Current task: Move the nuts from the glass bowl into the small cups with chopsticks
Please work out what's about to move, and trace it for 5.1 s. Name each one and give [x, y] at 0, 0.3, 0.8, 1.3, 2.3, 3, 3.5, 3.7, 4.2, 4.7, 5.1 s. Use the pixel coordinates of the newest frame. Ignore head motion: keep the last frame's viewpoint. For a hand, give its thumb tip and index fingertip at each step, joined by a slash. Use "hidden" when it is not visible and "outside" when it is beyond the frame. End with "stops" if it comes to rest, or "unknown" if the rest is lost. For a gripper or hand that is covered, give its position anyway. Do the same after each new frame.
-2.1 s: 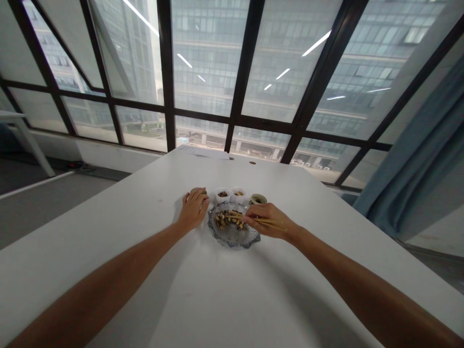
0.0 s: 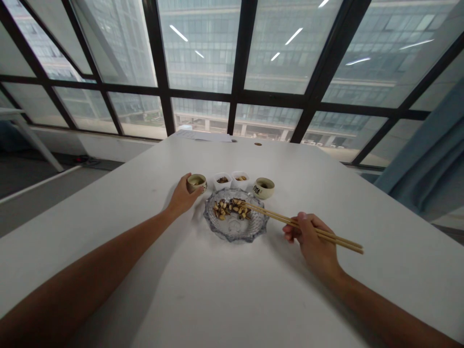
pair of wooden chopsticks: [303, 227] [299, 251] [297, 250] [304, 224] [292, 186] [288, 200] [286, 191] [285, 194] [294, 197] [286, 199] [300, 199]
right hand: [298, 213]/[292, 224] [282, 243]/[279, 246] [278, 241]/[277, 246] [300, 211]/[292, 221] [281, 171]/[277, 188] [265, 194]/[272, 208] [274, 179]/[275, 195] [268, 184]/[273, 201] [291, 181]/[285, 197] [271, 190]/[273, 206] [305, 181]/[297, 196]

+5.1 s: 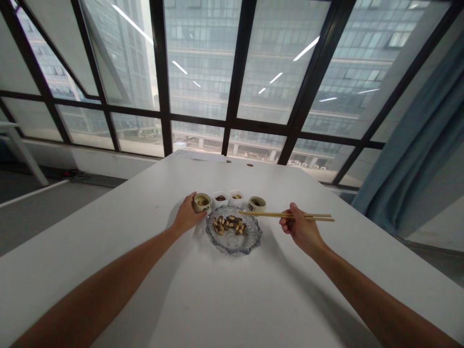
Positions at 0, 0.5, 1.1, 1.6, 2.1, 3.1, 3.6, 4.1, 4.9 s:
pair of wooden chopsticks: [287, 216] [237, 201] [267, 219] [260, 220] [274, 214] [281, 210] [277, 217] stops
right hand: [290, 200]/[285, 213] [227, 194]/[229, 204] [257, 209]/[259, 223] [246, 215]/[253, 227] [273, 198]/[269, 212] [272, 195]/[272, 212] [264, 208]/[269, 225] [257, 212]/[265, 226] [262, 207]/[267, 224]

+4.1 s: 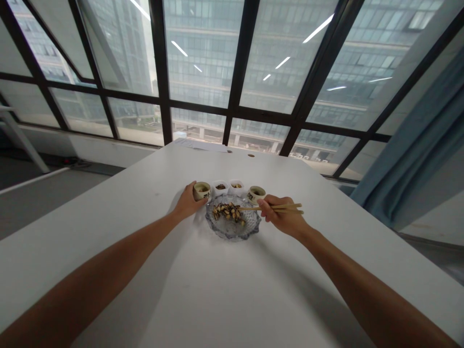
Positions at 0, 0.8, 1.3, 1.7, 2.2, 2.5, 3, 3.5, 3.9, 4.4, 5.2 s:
pair of wooden chopsticks: [270, 208] [272, 206] [263, 221] [269, 212] [278, 208] [284, 201] [290, 201] [275, 202] [259, 187] [269, 201] [275, 204]
left hand: [206, 199]/[197, 182] [206, 199]/[197, 182] [206, 198]/[198, 182] [206, 199]/[197, 181] [206, 199]/[197, 182] [204, 198]/[195, 182] [220, 188]/[215, 171] [221, 192]/[221, 171] [220, 190]/[219, 177] [206, 195]/[204, 186] [202, 194]/[198, 183]
right hand: [257, 200]/[263, 214] [261, 195]/[266, 212] [246, 212]/[259, 226] [257, 203]/[266, 220] [263, 197]/[267, 213] [288, 186]/[280, 200] [293, 187]/[283, 199] [273, 192]/[264, 201] [258, 176]/[252, 189] [258, 191]/[259, 204] [260, 193]/[261, 209]

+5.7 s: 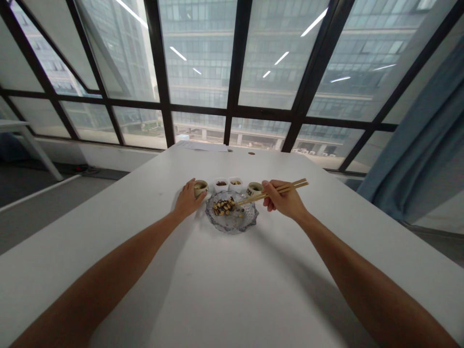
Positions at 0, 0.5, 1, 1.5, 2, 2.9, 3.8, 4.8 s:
pair of wooden chopsticks: [272, 192] [280, 187] [276, 192] [272, 198] [257, 181] [265, 200] [269, 202] [255, 207]
right hand: [261, 181]/[263, 196] [276, 174]/[271, 187] [268, 178]/[267, 194] [257, 190]/[263, 204] [251, 169]/[250, 182] [250, 193]/[256, 208] [261, 191]/[257, 203] [244, 199]/[252, 214]

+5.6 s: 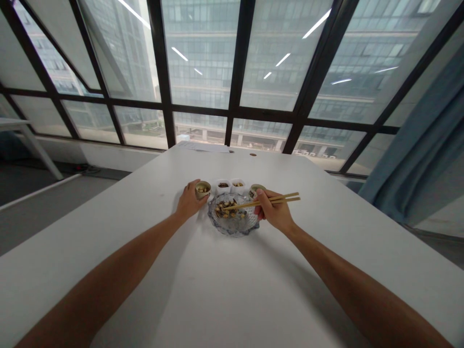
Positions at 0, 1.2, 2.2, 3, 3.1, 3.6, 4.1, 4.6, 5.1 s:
pair of wooden chopsticks: [261, 203] [277, 191] [269, 202] [258, 183] [254, 184] [270, 203] [275, 204] [273, 205] [278, 197]
left hand: [206, 196]/[200, 181] [223, 191]/[222, 171] [215, 197]/[213, 187] [210, 199]/[209, 190] stops
right hand: [256, 189]/[255, 204] [279, 178]/[269, 189] [259, 192]/[261, 205] [252, 176]/[251, 187] [249, 175]/[250, 187] [255, 197]/[259, 209] [264, 192]/[265, 208] [262, 195]/[264, 210] [280, 181]/[276, 195]

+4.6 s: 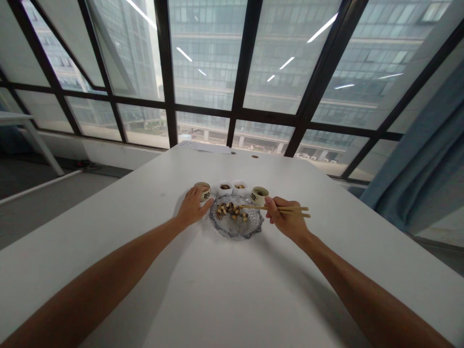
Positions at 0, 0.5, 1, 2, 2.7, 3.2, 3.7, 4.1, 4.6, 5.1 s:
pair of wooden chopsticks: [276, 209] [281, 200] [270, 187] [282, 198] [261, 203] [272, 194] [276, 199] [267, 206] [266, 208] [264, 212]
left hand: [211, 199]/[210, 191] [211, 199]/[210, 190] [211, 199]/[209, 190] [207, 195]/[196, 180] [205, 201]/[201, 184] stops
right hand: [265, 197]/[267, 213] [284, 184]/[278, 198] [265, 178]/[263, 189] [284, 180]/[278, 196] [252, 192]/[251, 207] [261, 178]/[261, 198] [264, 185]/[268, 203] [255, 194]/[265, 212] [254, 193]/[264, 212] [256, 197]/[267, 215]

